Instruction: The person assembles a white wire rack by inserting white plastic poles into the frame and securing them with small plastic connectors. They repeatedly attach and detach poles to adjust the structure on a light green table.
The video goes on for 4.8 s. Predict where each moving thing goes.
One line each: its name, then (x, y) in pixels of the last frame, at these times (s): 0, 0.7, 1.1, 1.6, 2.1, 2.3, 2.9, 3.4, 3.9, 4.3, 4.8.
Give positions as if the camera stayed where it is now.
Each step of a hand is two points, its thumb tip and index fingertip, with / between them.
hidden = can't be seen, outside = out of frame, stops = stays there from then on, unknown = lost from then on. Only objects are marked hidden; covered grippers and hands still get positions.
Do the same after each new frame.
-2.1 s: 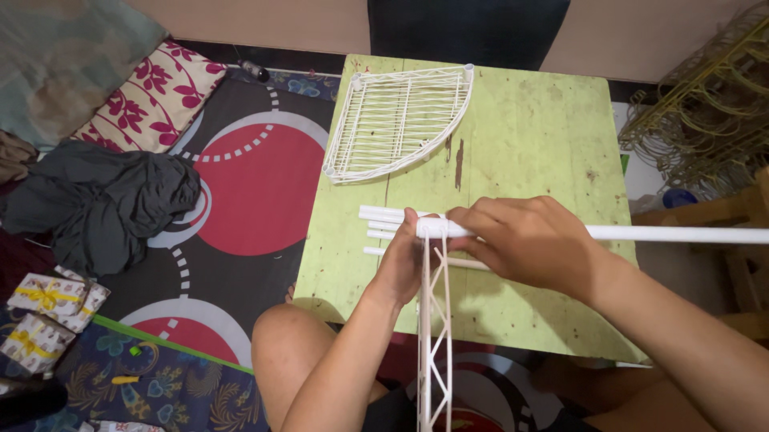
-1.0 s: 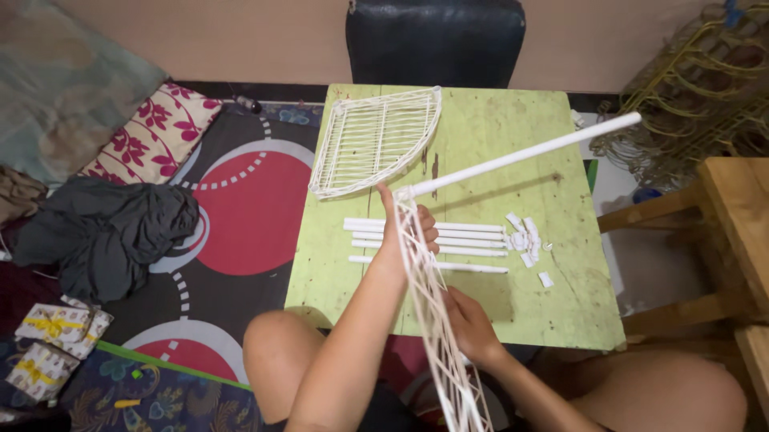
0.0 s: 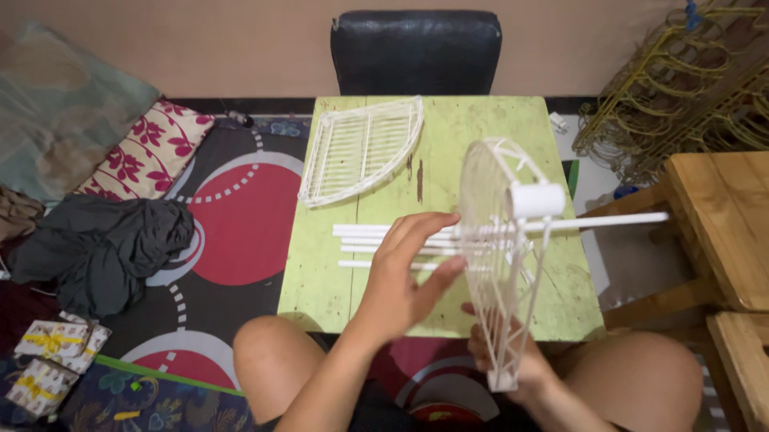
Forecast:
white wire corner shelf: (499, 258) (520, 309) (492, 251) (482, 291) (522, 280) (516, 279) (505, 289) (515, 270) (503, 248) (496, 249) (494, 247)
white plastic pole: (565, 223) (611, 268) (622, 236) (614, 288) (631, 314) (630, 320) (618, 322) (628, 306) (591, 320) (582, 323) (580, 327)
white plastic pole: (384, 228) (384, 228) (384, 228) (384, 228) (384, 228) (413, 225) (403, 216) (436, 153) (324, 109) (345, 118) (339, 126)
left hand: (456, 261)/(447, 215) (549, 211)/(539, 182) (465, 149)/(465, 135) (479, 170)/(480, 154) (455, 177)/(456, 166) (437, 222)/(436, 210) (417, 227)/(422, 217) (427, 173)/(426, 153) (302, 101)/(280, 95) (303, 111)/(283, 107) (297, 120)/(278, 115)
right hand: (488, 326)/(469, 311) (512, 356)/(494, 355) (496, 353)/(509, 296) (484, 311)/(480, 289) (508, 323)/(506, 276) (498, 322)/(500, 279) (499, 338)/(492, 300) (504, 322)/(497, 279) (491, 305)/(488, 264) (476, 290)/(480, 259) (465, 293)/(468, 259)

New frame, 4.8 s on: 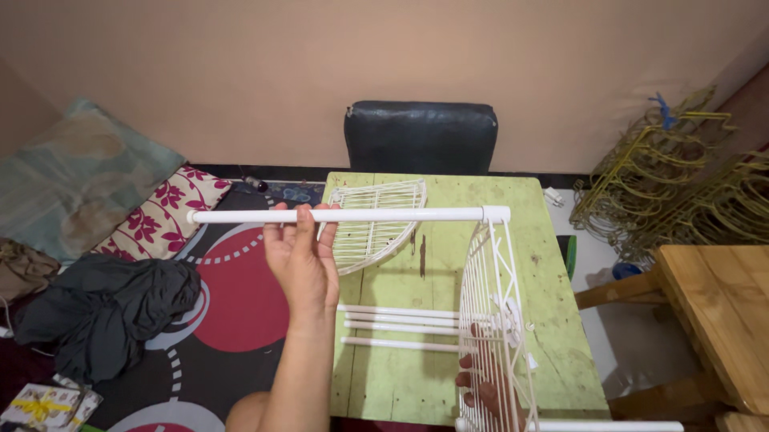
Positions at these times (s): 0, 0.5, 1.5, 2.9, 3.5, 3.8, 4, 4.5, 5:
white wire corner shelf: (496, 326) (466, 316) (469, 327) (436, 354) (397, 371) (408, 387) (406, 399) (399, 419) (403, 421)
white plastic pole: (589, 426) (575, 407) (626, 426) (564, 400) (478, 412) (483, 415) (473, 423) outside outside
white plastic pole: (342, 216) (412, 212) (596, 213) (547, 200) (501, 238) (496, 255) (494, 272) (475, 293) (459, 296)
small white plastic connector: (531, 361) (531, 361) (531, 361) (531, 361) (531, 361) (531, 361) (522, 345) hidden hidden
left hand: (303, 211)/(286, 203) (388, 216)/(369, 204) (418, 184)/(476, 208) (363, 240)/(406, 255) (344, 255)/(382, 275) (357, 275)/(393, 292) (363, 286)/(396, 302) (359, 318)/(397, 325) (369, 313)/(402, 327)
right hand: (466, 377)/(470, 337) (456, 367)/(454, 329) (462, 402)/(464, 351) (448, 384)/(437, 367) (514, 344)/(515, 329) (533, 336)/(537, 326) (524, 342)/(535, 334) (533, 341)/(532, 339) (530, 331)/(539, 332)

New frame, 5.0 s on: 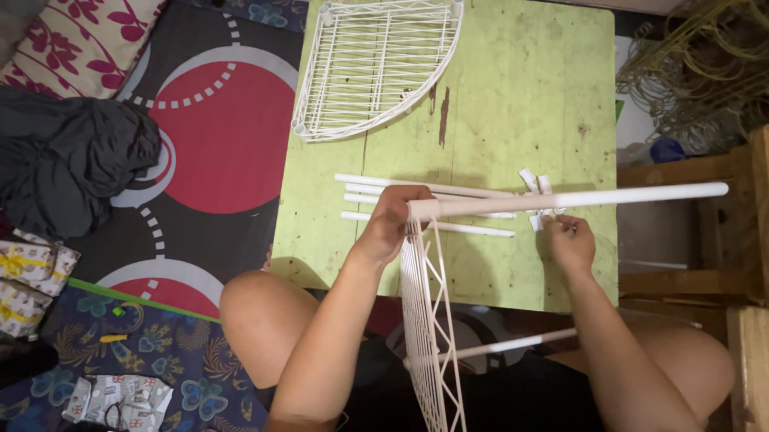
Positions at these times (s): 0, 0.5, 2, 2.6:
white wire corner shelf: (430, 324) (430, 322) (424, 332) (414, 325)
white plastic pole: (493, 348) (493, 348) (497, 370) (493, 356)
white plastic pole: (567, 199) (565, 199) (562, 213) (541, 188)
left hand: (395, 206)/(427, 220) (390, 211)/(426, 223) (385, 218)/(421, 228) (354, 204)/(394, 216)
right hand: (552, 222)/(560, 222) (550, 223)/(565, 218) (444, 208)/(440, 191) (415, 222)/(405, 197)

